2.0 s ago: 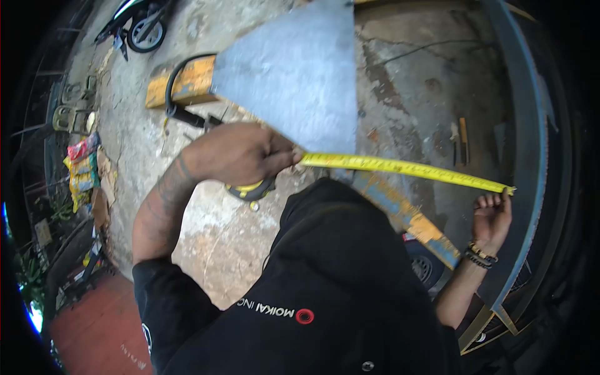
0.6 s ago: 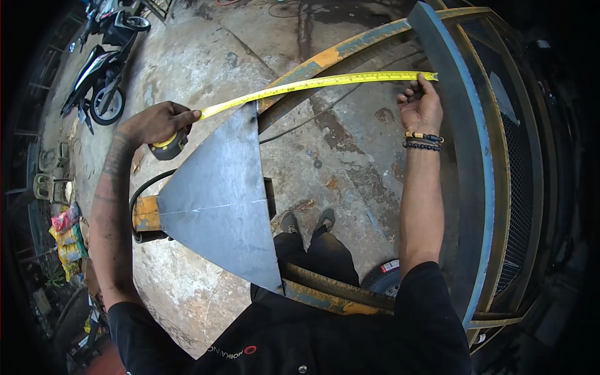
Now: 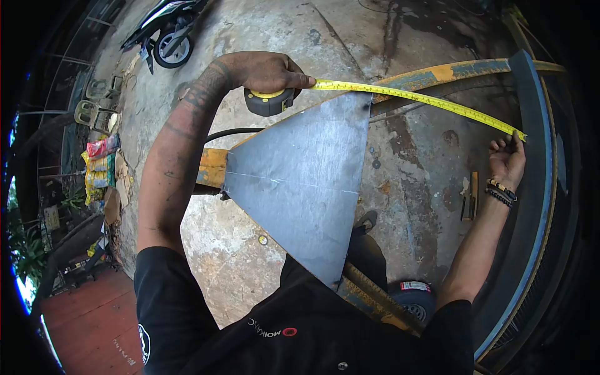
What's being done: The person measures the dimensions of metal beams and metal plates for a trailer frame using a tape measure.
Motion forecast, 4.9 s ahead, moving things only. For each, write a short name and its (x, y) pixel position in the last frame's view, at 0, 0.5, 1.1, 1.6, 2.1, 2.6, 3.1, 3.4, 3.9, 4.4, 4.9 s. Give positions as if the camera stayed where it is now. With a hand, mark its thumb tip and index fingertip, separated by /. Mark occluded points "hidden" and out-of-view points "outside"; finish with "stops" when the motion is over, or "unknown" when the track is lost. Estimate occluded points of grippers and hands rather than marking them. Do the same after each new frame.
yellow and black tape measure: (268, 101) (269, 107) (273, 111) (273, 113) (269, 114) (255, 115) (353, 286) outside outside (503, 327) hidden
left hand: (319, 85)/(291, 95) (314, 91)/(290, 101) (314, 92)/(296, 99) (313, 95)/(296, 96) (310, 96)/(290, 96) (305, 95)/(281, 108) (401, 262)/(393, 231) outside/(395, 358) outside (306, 314)/(299, 314) (328, 318)/(320, 311)
right hand: (515, 132)/(513, 134) (516, 137)/(514, 139) (516, 140)/(514, 142) (518, 140)/(517, 144) (519, 140)/(518, 144) (515, 136)/(513, 141) (380, 367)/(391, 340) outside/(390, 374) outside (499, 332)/(511, 324) (514, 360)/(521, 351)

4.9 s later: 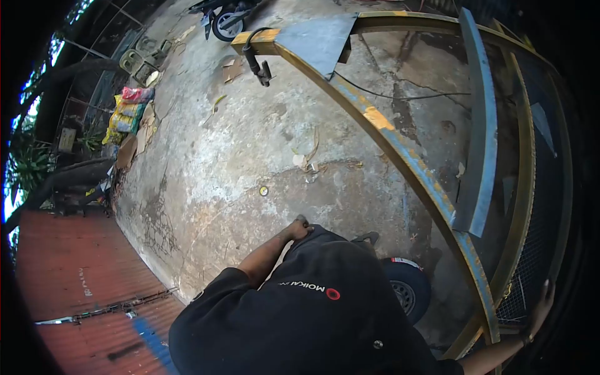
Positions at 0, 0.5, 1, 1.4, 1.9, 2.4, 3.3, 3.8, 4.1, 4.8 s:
left hand: (313, 225)/(307, 223) (288, 223)/(293, 222) (272, 223)/(271, 221) (308, 230)/(305, 230) (312, 222)/(305, 225) (286, 211)/(284, 212) (217, 159)/(216, 162) (232, 68)/(230, 70) (247, 49)/(247, 51) (335, 9)/(338, 9)
right hand: (543, 282)/(547, 277) (337, 247)/(346, 243) (337, 249)/(341, 251) (350, 245)/(351, 245) (382, 243)/(383, 245) (351, 275)/(355, 274) (267, 146)/(273, 151) (268, 106)/(267, 111) (240, 94)/(238, 99) (362, 20)/(361, 25)

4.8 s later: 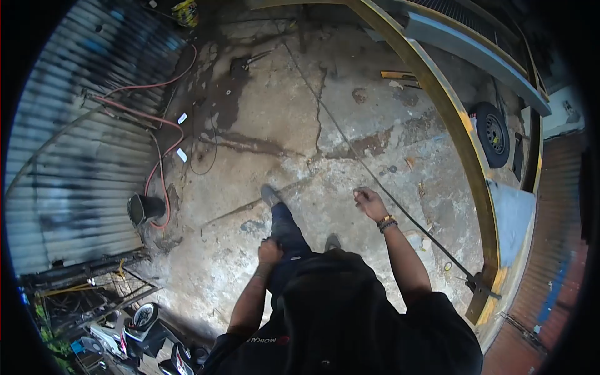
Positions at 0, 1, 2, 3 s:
left hand: (280, 245)/(276, 241) (280, 56)/(273, 63) (291, 28)/(288, 36) (298, 63)/(290, 67)
right hand: (357, 193)/(356, 195) (349, 122)/(348, 127) (309, 77)/(310, 85) (315, 125)/(315, 131)

